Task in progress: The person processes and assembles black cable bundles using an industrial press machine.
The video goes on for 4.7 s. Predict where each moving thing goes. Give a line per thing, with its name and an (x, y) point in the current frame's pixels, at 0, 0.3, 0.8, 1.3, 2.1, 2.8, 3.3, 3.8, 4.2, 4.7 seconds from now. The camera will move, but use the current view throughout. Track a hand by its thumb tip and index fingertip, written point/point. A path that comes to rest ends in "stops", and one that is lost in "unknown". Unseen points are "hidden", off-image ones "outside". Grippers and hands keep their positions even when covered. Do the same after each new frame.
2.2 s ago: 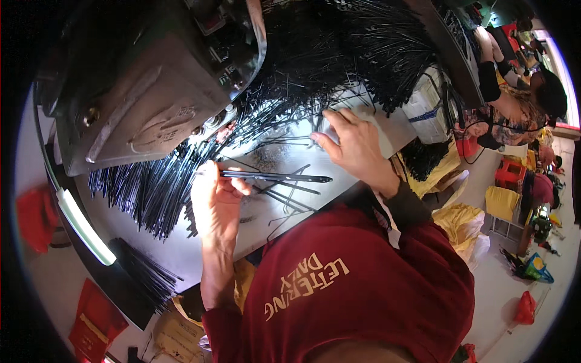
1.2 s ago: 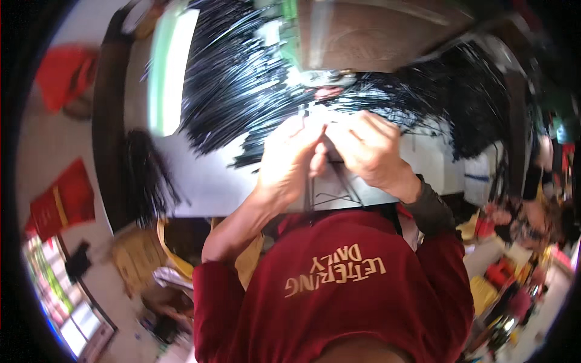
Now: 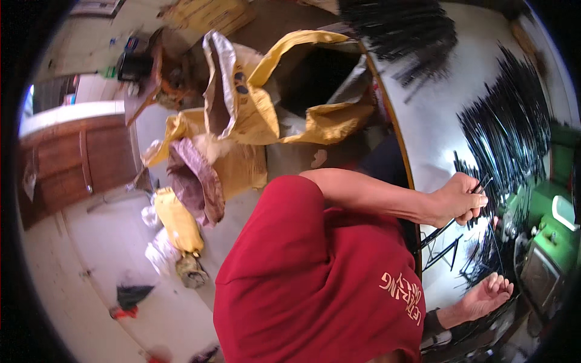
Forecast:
folded black metal rib assembly: (451, 221) (429, 183) (390, 170) (387, 172) (394, 172) (397, 171) (414, 173) (463, 213) (470, 229) (473, 226)
thin black wire rod: hidden (453, 246) (445, 195) (444, 185) (446, 188) (447, 189) (453, 210) (442, 260) (453, 262) (463, 258)
left hand: (485, 201)/(480, 205) (462, 151)/(460, 162) (396, 125)/(409, 134) (395, 135)/(405, 143) (411, 137)/(412, 143) (418, 139)/(416, 146) (443, 154)/(437, 158) (489, 217)/(483, 218) (492, 239)/(498, 233) (495, 233)/(501, 225)
right hand: (506, 299)/(509, 286) (523, 240)/(522, 225) (485, 136)/(472, 133) (467, 129)/(457, 126) (470, 124)/(460, 123) (472, 128)/(460, 126) (492, 149)/(481, 146) (474, 242)/(469, 236) (486, 244)/(481, 237) (494, 235)/(489, 230)

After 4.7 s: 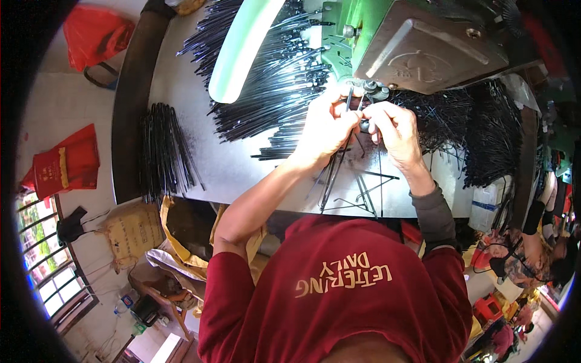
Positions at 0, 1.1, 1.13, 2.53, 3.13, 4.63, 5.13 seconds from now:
folded black metal rib assembly: (339, 150) (341, 139) (340, 139) (349, 135) hidden hidden hidden
thin black wire rod: (380, 168) (392, 146) (390, 146) (356, 163) hidden hidden hidden
short black metal strut: hidden hidden hidden hidden (379, 168) (375, 132) (374, 122)
left hand: (362, 115)/(361, 99) (365, 102)/(367, 91) (364, 103)/(366, 91) (368, 90)/(367, 93) (335, 213)/(346, 195) (334, 89)/(339, 78) (343, 95)/(345, 83)
right hand: (371, 111)/(364, 116) (379, 96)/(373, 115) (377, 101)/(370, 120) (369, 115)/(359, 135) (393, 174)/(392, 166) (366, 133)/(364, 130) (366, 117)/(362, 114)

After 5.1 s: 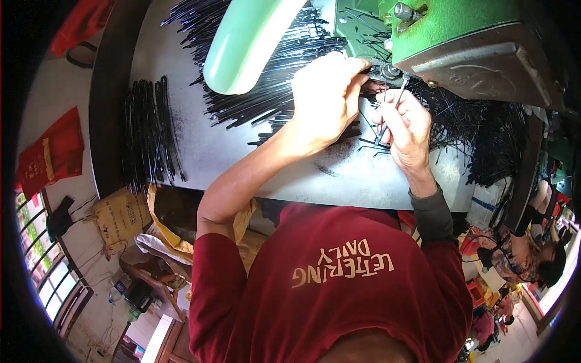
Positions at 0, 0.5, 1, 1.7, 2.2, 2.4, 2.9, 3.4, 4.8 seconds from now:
folded black metal rib assembly: hidden hidden hidden hidden (348, 96) (349, 98) (387, 67) stops
short black metal strut: (391, 111) (393, 111) (394, 111) (402, 106) (376, 99) (374, 95) hidden hidden hidden
left hand: (361, 78)/(367, 65) (366, 82)/(370, 69) (366, 80)/(370, 67) (378, 91)/(382, 75) (350, 104)/(347, 117) (354, 107)/(347, 117) (354, 61)/(360, 56) (350, 55)/(357, 55) (363, 50)/(366, 52)
right hand: (384, 105)/(379, 100) (386, 101)/(381, 97) (388, 101)/(383, 96) (400, 95)/(393, 93) (391, 88)/(376, 88) (393, 80)/(373, 81) (450, 95)/(437, 81) (444, 94)/(432, 80) (444, 95)/(429, 84)

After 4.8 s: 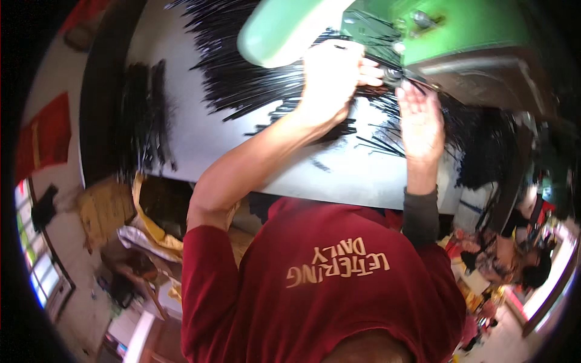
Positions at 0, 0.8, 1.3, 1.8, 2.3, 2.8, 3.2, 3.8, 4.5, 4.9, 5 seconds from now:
folded black metal rib assembly: (383, 65) (381, 153) (357, 148) (353, 127) (345, 128) (348, 123) (342, 122) (343, 123) (359, 121) stops
thin black wire rod: hidden hidden hidden (400, 156) (398, 153) (399, 146) (410, 140) (417, 142) (369, 153) (368, 155) (372, 157)
left hand: (362, 50)/(364, 52) (376, 108)/(373, 118) (376, 105)/(373, 112) (383, 96)/(380, 98) (377, 88)/(380, 72) (382, 85)/(388, 71) (383, 85)/(386, 72) (384, 85)/(385, 77) (394, 81)/(387, 71) stops
right hand: (435, 97)/(421, 86) (480, 146)/(484, 142) (472, 137)/(477, 136) (388, 91)/(386, 96) (390, 87)/(382, 89) (398, 84)/(389, 88) (399, 81)/(394, 98) (402, 80)/(397, 101) (376, 111)/(361, 135) (381, 106)/(364, 130) (383, 105)/(368, 129)

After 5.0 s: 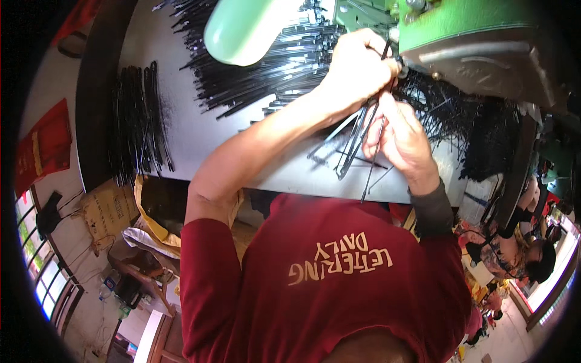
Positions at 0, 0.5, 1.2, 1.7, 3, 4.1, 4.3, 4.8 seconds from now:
folded black metal rib assembly: (366, 113) (251, 111) hidden hidden hidden hidden hidden hidden
short black metal strut: hidden hidden (361, 158) (362, 118) (386, 100) (402, 91) (371, 94) (371, 91)
left hand: (398, 67)/(389, 59) (285, 45)/(281, 40) (291, 51)/(288, 48) (287, 45)/(291, 45) (367, 69)/(368, 63) (376, 83)/(379, 53) (347, 95)/(343, 98) (345, 98)/(333, 104)
right hand: (387, 95)/(371, 121) (369, 149)/(369, 145) (369, 153)/(363, 140) (355, 129)/(357, 121) (377, 91)/(372, 86) (397, 85)/(387, 82) (404, 84)/(384, 84) (404, 79)/(379, 76)

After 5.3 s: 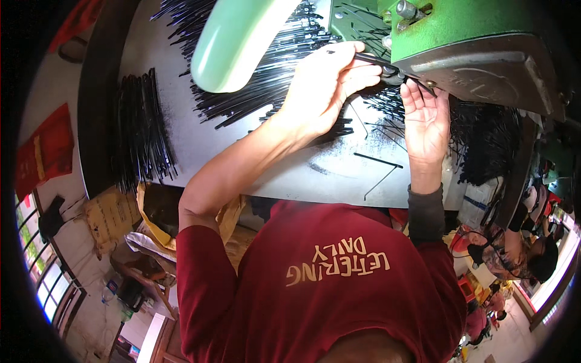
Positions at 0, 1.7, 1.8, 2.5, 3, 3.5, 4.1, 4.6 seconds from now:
folded black metal rib assembly: (381, 63) (380, 61) (382, 61) (389, 63) (395, 141) (357, 133) (344, 127) (344, 127)
left hand: (350, 52)/(360, 51) (349, 50)/(357, 51) (352, 50)/(359, 51) (357, 45)/(360, 47) (378, 98)/(378, 106) (379, 93)/(381, 94) (378, 86)/(380, 76) (384, 85)/(390, 69)
right hand: (449, 97)/(431, 81) (447, 90)/(427, 77) (446, 91)/(425, 78) (442, 95)/(421, 89) (489, 151)/(491, 146) (446, 119)/(446, 111) (392, 86)/(388, 90) (397, 82)/(388, 85)

